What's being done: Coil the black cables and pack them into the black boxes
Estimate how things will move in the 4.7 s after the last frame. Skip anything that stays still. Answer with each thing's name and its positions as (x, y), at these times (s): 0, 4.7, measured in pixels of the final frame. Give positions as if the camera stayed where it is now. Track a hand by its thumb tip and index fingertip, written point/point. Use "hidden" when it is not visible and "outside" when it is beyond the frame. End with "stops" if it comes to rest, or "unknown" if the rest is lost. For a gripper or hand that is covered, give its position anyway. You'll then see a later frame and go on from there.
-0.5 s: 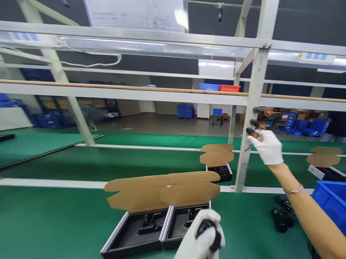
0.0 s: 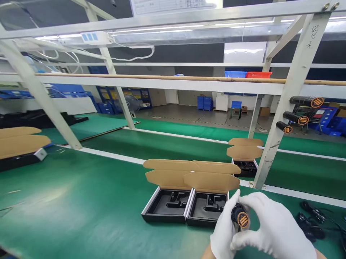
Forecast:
black camera with cable: (240, 217) outside
right hand: (241, 238)/(241, 220) outside/(190, 258)

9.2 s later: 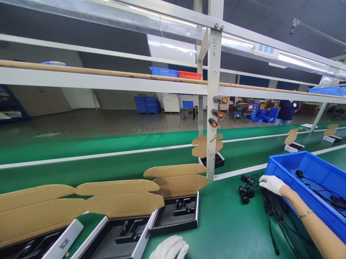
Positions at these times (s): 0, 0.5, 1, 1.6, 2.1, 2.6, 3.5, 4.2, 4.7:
black camera with cable: (245, 196) (245, 196) (245, 196) (236, 191) (232, 188) (222, 184) (234, 197) (211, 212) (204, 225)
right hand: (262, 183)/(259, 182) (254, 181)/(253, 184) (243, 176)/(242, 182) (243, 180)/(242, 186) (235, 185)/(240, 188) (228, 176)/(230, 186) (253, 188)/(260, 200) (241, 218)/(254, 232) (222, 198)/(221, 206)

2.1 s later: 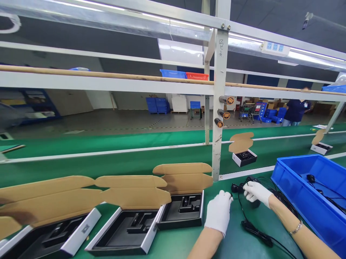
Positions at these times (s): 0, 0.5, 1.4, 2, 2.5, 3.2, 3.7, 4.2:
black camera with cable: (237, 189) (227, 184) (239, 198) (216, 211) (209, 223) (206, 228) (204, 224) (203, 232)
left hand: (234, 201)/(236, 205) (218, 193)/(224, 197) (234, 181)/(247, 202) (203, 199)/(222, 197) (198, 218)/(209, 206) (196, 233)/(201, 213) (197, 236)/(200, 217) (195, 244)/(195, 228)
right hand: (241, 186)/(245, 190) (233, 176)/(235, 187) (259, 190)/(266, 203) (246, 220)/(258, 235) (227, 198)/(226, 206) (215, 200)/(214, 198) (213, 237)/(200, 232) (212, 238)/(207, 221)

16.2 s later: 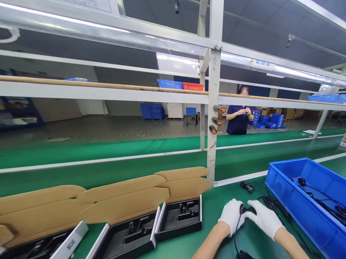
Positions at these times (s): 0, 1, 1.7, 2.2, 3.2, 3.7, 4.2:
black camera with cable: (243, 210) (194, 229) (208, 224) (215, 222) (213, 184) (201, 204) (198, 205)
round black and orange cap: (215, 132) (215, 134) (194, 232) (193, 214) (192, 190) hidden hidden
left hand: (246, 215)/(244, 209) (185, 209)/(194, 212) (186, 205)/(198, 213) (174, 220)/(192, 206) (190, 253)/(207, 257) unknown
right hand: (251, 214)/(248, 207) (211, 132)/(217, 130) (193, 239)/(182, 229) (194, 242)/(179, 225) (200, 200)/(198, 188) (187, 219)/(187, 211) (182, 206)/(178, 198)

